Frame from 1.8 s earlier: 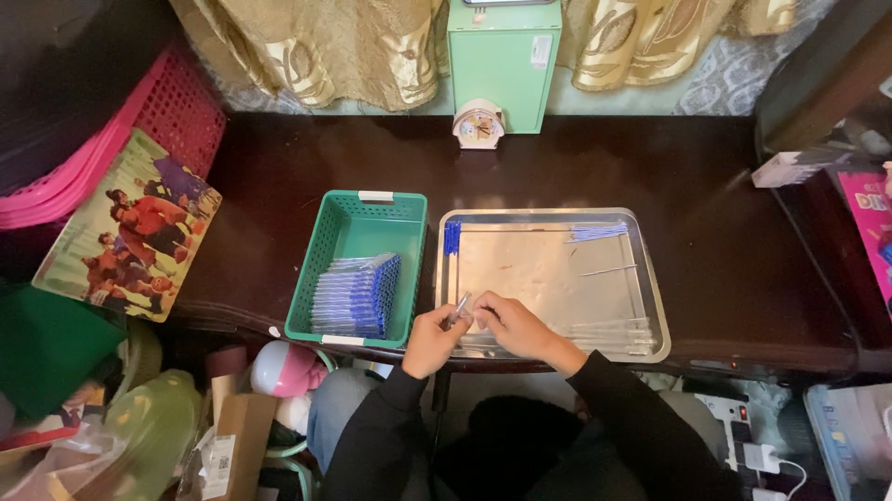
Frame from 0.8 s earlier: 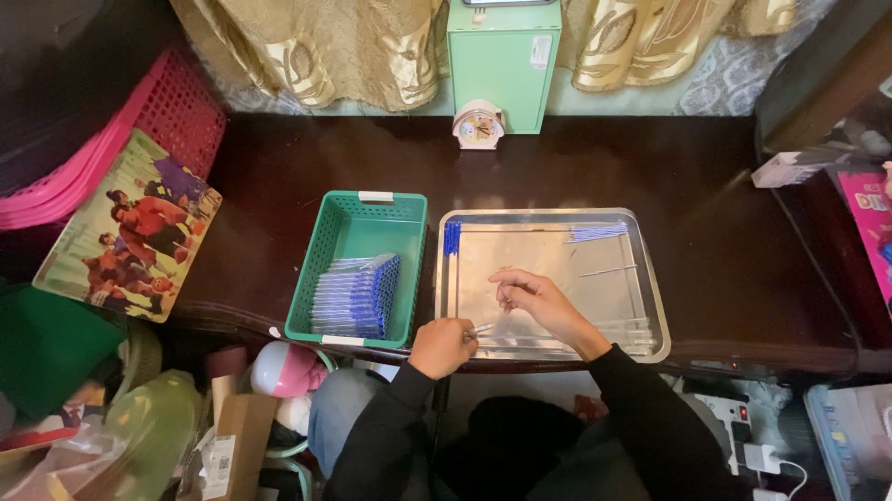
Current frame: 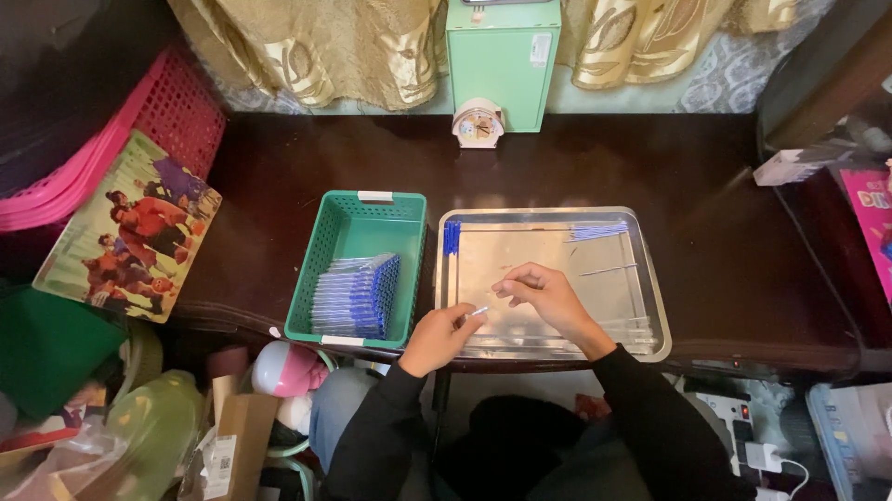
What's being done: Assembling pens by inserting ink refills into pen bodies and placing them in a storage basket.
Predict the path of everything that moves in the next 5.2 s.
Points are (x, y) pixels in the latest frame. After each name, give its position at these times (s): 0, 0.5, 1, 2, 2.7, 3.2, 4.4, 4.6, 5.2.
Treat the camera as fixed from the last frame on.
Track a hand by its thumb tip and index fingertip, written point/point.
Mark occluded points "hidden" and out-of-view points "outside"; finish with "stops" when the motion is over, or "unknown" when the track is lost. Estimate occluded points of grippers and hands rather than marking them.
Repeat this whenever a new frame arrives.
thin ink refill: (608, 269) (608, 269) (608, 269) (605, 269) (605, 266) (557, 259) (509, 291) (481, 305) hidden
left hand: (477, 317)/(476, 316) (476, 316)/(478, 311) (478, 312)/(478, 308) (471, 300)/(475, 298) (471, 303)/(475, 299) (467, 302)/(475, 290) (475, 311)/(485, 298) (475, 312)/(483, 298) (471, 314)/(474, 303)
right hand: (507, 284)/(508, 281) (502, 292)/(501, 286) (504, 292)/(498, 276) (624, 268)/(623, 264) (630, 269)/(626, 263) (578, 265)/(572, 264) (533, 290)/(522, 278) (529, 291)/(520, 278) (487, 257)/(479, 246)

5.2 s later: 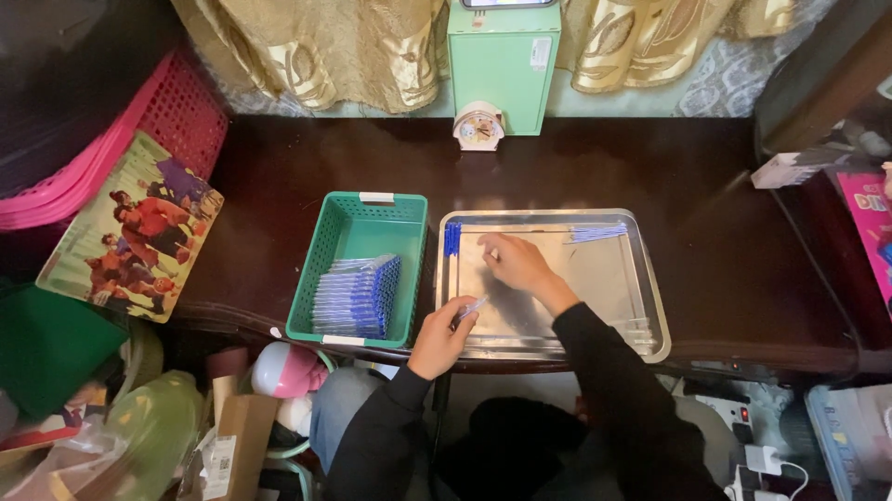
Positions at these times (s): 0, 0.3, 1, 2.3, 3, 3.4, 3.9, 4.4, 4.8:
blue pen top: hidden hidden hidden (483, 234) (507, 294) (505, 301) (504, 307) (502, 309) (494, 318)
right hand: (489, 259)/(481, 247) (475, 244)/(464, 230) (469, 232)/(461, 224) (495, 243)/(496, 245) (523, 298)/(503, 295) (520, 302)/(501, 301) (523, 304)/(510, 304) (522, 307)/(507, 305) (512, 317)/(493, 307)

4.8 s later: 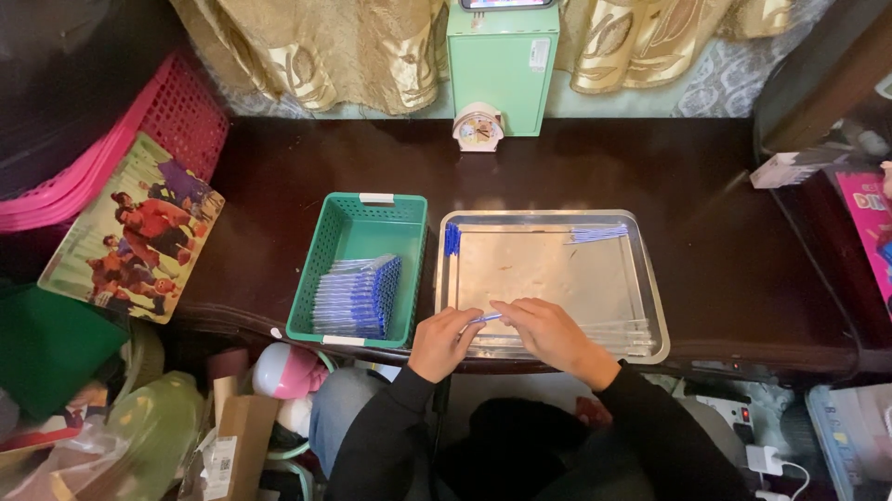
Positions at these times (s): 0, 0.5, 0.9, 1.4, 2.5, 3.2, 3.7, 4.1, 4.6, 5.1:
clear pen barrel: (471, 321) (471, 323) (464, 321) (400, 309) (348, 303) (348, 303) (348, 303) hidden hidden hidden
blue pen top: (492, 317) (491, 317) (486, 316) (425, 309) hidden hidden hidden hidden hidden hidden
left hand: (479, 323)/(482, 314) (480, 323)/(483, 316) (476, 324)/(474, 314) (396, 319)/(405, 307) (341, 306)/(343, 306) (339, 306)/(342, 305) (335, 307)/(343, 306) (365, 303)/(377, 298) (579, 325)/(574, 310) (600, 334)/(600, 312)
right hand: (511, 316)/(491, 306) (512, 317)/(488, 299) (510, 318)/(487, 301) (492, 343)/(480, 313) (497, 342)/(484, 331) (498, 341)/(485, 335) (499, 340)/(484, 334) (519, 316)/(505, 309) (573, 273)/(564, 269) (571, 275)/(565, 271)

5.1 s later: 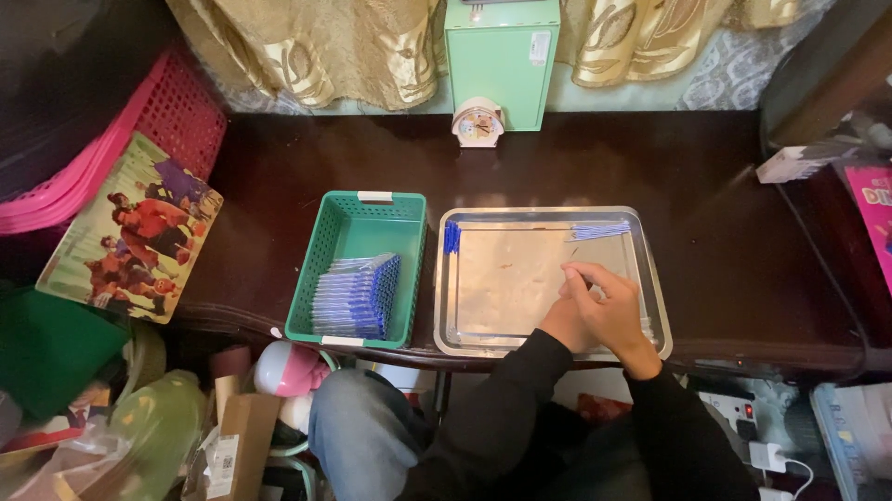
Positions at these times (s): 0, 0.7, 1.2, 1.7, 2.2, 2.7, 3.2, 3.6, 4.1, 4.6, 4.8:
clear pen barrel: hidden hidden (552, 296) (473, 309) (469, 300) (467, 301) (475, 306) stops
left hand: (598, 330)/(597, 308) (590, 326)/(592, 312) (530, 330)/(544, 315) (463, 317)/(476, 312) (463, 306)/(478, 301) (468, 307)/(477, 298) (477, 311)/(487, 303) stops
right hand: (566, 271)/(559, 268) (566, 272)/(558, 269) (561, 271)/(553, 270) (492, 340)/(485, 331) (487, 342)/(485, 337) (493, 313)/(489, 308) (508, 303)/(497, 299) (509, 307)/(496, 291) (551, 264)/(547, 256) (590, 245)/(588, 239) (591, 246)/(588, 241)

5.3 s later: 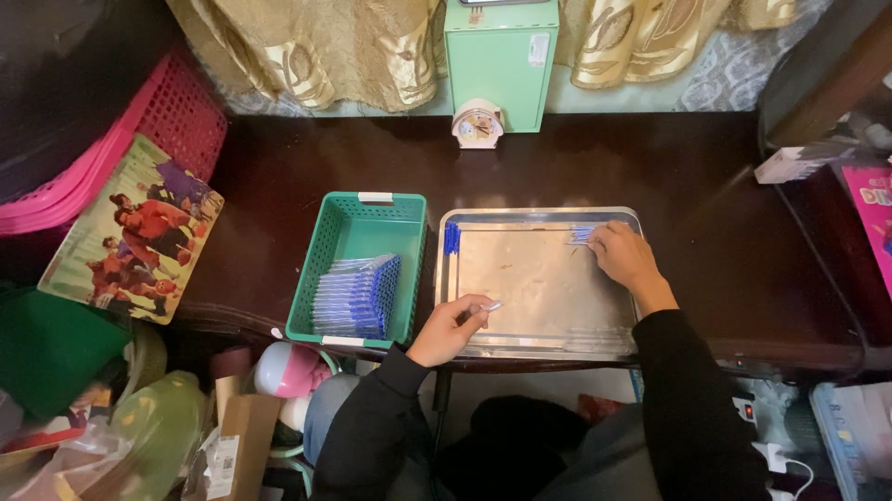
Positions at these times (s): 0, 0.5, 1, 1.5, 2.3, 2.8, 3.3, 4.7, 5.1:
thin ink refill: (585, 242) (576, 243) (521, 285) (514, 293) (485, 306) hidden hidden hidden hidden
blue pen top: hidden hidden hidden hidden hidden hidden (450, 231) (503, 259) (511, 289)
right hand: (594, 245)/(594, 244) (580, 253)/(576, 249) (531, 289)/(521, 285) (524, 297)/(515, 296) (508, 289)/(500, 271) (461, 240)/(464, 239) (448, 234)/(454, 246) (511, 254)/(508, 257) (520, 281)/(518, 284)

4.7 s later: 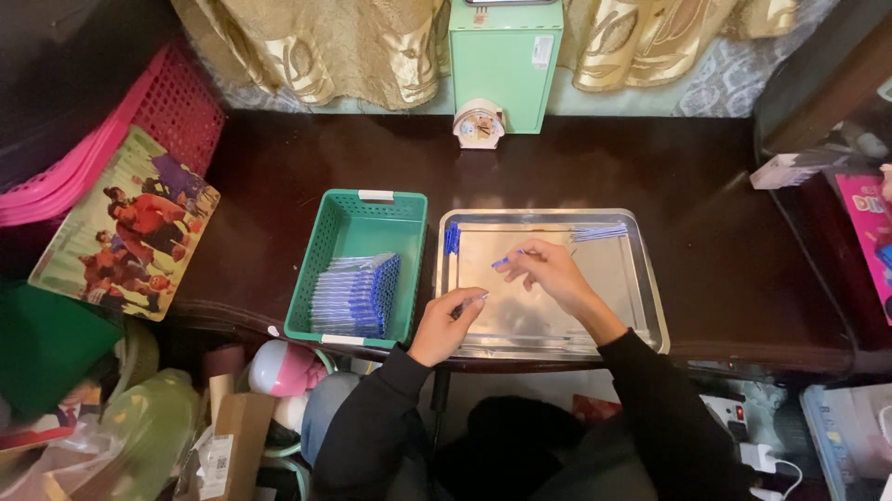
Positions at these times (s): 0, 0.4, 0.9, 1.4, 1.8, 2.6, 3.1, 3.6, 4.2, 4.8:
clear pen barrel: (467, 302) (470, 303) (471, 306) (471, 306) (470, 314) (468, 313) (417, 290) (351, 263) stops
blue pen top: (506, 259) (514, 289) (504, 295) (501, 296) (492, 304) (489, 306) (444, 292) hidden hidden hidden
left hand: (480, 304)/(486, 296) (482, 305)/(489, 296) (485, 309)/(491, 300) (482, 310)/(489, 300) (478, 316)/(490, 294) (476, 315)/(488, 293) (413, 299)/(426, 289) (346, 271)/(353, 267) (348, 276)/(353, 273) (346, 278)/(352, 273)
right hand: (514, 254)/(511, 257) (523, 281)/(521, 284) (514, 291)/(512, 293) (513, 294)/(509, 295) (503, 305)/(500, 302) (504, 306)/(491, 297) (492, 325)/(483, 307) (499, 319)/(488, 304) (500, 319)/(488, 311) (499, 321)/(488, 314)

